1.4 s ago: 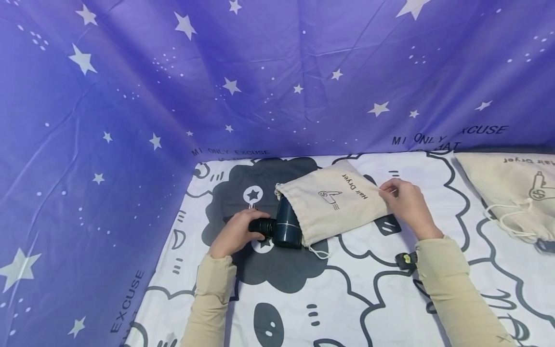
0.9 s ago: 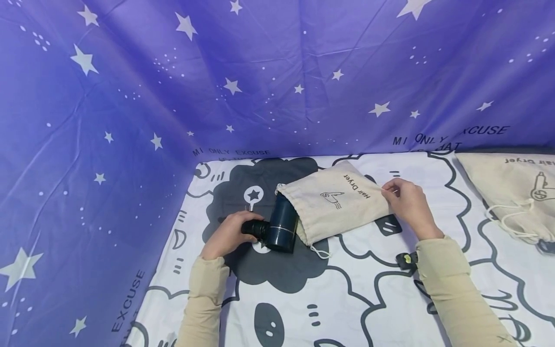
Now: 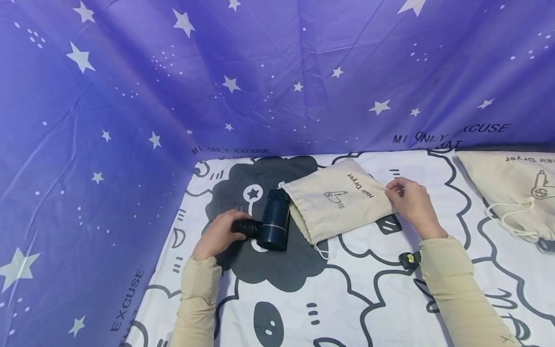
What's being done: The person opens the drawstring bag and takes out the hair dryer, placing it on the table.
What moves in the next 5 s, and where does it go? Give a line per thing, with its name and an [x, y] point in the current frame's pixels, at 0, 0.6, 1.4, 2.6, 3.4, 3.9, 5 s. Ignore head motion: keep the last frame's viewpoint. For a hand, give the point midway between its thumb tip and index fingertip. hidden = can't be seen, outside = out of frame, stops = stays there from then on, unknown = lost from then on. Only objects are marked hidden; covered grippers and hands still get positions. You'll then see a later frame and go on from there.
dark teal hair dryer: [269, 227] [262, 224] [257, 216] [246, 199] [246, 194] [244, 198] [244, 198]
left hand: [254, 230] [247, 229] [245, 229] [252, 216] [253, 197] [284, 187] [293, 190]
right hand: [396, 190] [396, 191] [396, 193] [396, 195] [404, 202] [407, 209] [408, 214]

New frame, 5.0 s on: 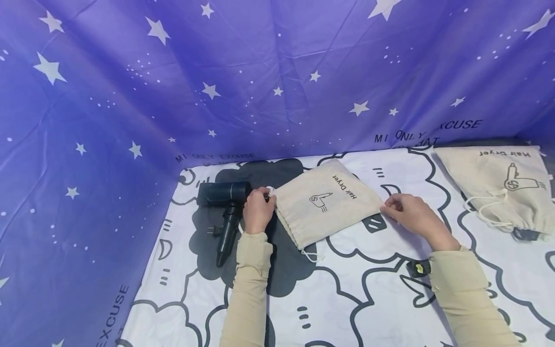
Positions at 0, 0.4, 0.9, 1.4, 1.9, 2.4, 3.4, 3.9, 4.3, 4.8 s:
beige drawstring bag: [323, 202] [323, 203] [318, 201] [311, 198] [306, 205] [307, 206] [295, 206] [291, 208] [286, 209] [286, 211]
left hand: [279, 193] [279, 194] [273, 197] [264, 209] [264, 223] [267, 210] [261, 225] [259, 236] [254, 244] [254, 231]
right hand: [391, 211] [391, 211] [385, 195] [379, 180] [365, 184] [353, 201] [340, 197] [333, 192] [327, 193] [332, 192]

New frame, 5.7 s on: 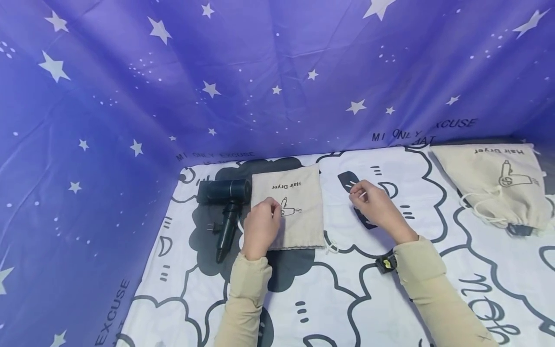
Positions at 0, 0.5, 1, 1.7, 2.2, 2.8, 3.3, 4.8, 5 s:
left hand: [286, 209] [309, 203] [323, 205] [354, 205] [374, 199] [404, 198] [425, 197] [476, 217] [479, 218]
right hand: [360, 195] [380, 196] [391, 199] [427, 196] [451, 199] [476, 198] [509, 197] [549, 204] [549, 206]

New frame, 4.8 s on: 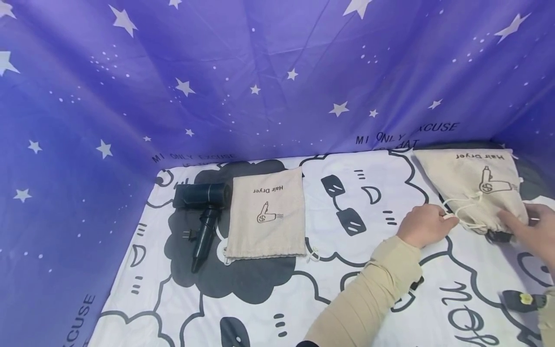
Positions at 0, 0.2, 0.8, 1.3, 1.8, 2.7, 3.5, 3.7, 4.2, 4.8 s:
beige drawstring bag: [478, 185] [478, 185] [472, 186] [466, 187] [464, 188] [453, 189] [431, 188] [423, 188] [415, 185] [398, 184]
left hand: [458, 223] [460, 224] [483, 224] [479, 221] [478, 224] [475, 225] [463, 226] [454, 225] [440, 223] [421, 221]
right hand: [529, 209] [528, 211] [516, 210] [512, 211] [510, 211] [500, 208] [477, 208] [468, 206] [456, 205] [436, 201]

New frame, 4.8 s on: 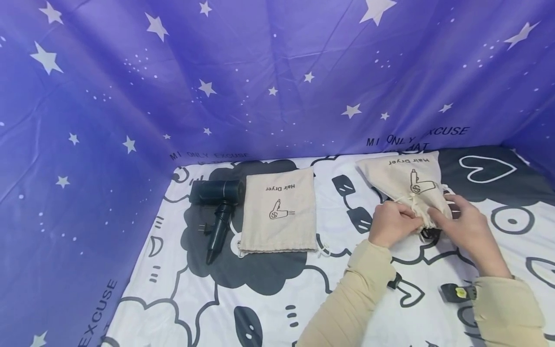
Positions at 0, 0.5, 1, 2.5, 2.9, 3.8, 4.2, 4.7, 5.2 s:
beige drawstring bag: [408, 184] [397, 183] [387, 183] [357, 187] stops
left hand: [430, 220] [417, 219] [407, 219] [372, 221] [368, 225] [357, 222] [366, 223] [372, 226] [377, 226]
right hand: [446, 202] [431, 201] [420, 200] [386, 204] [382, 208] [393, 230] [388, 231] stops

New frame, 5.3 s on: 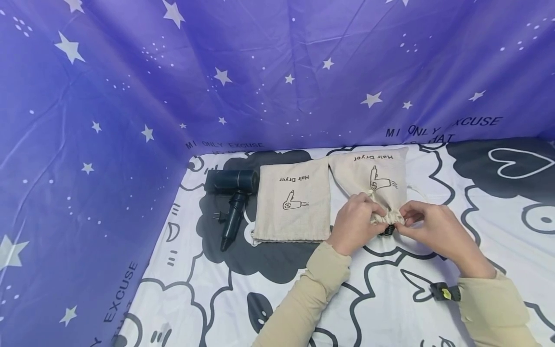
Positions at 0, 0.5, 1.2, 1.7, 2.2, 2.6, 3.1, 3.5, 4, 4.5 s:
left hand: [393, 221] [389, 220] [384, 219] [381, 221] [384, 217] [377, 219] [375, 219] [380, 221] [376, 221] [372, 222]
right hand: [406, 223] [404, 222] [408, 221] [409, 221] [406, 217] [407, 220] [412, 220] [409, 218] [412, 218] [416, 218]

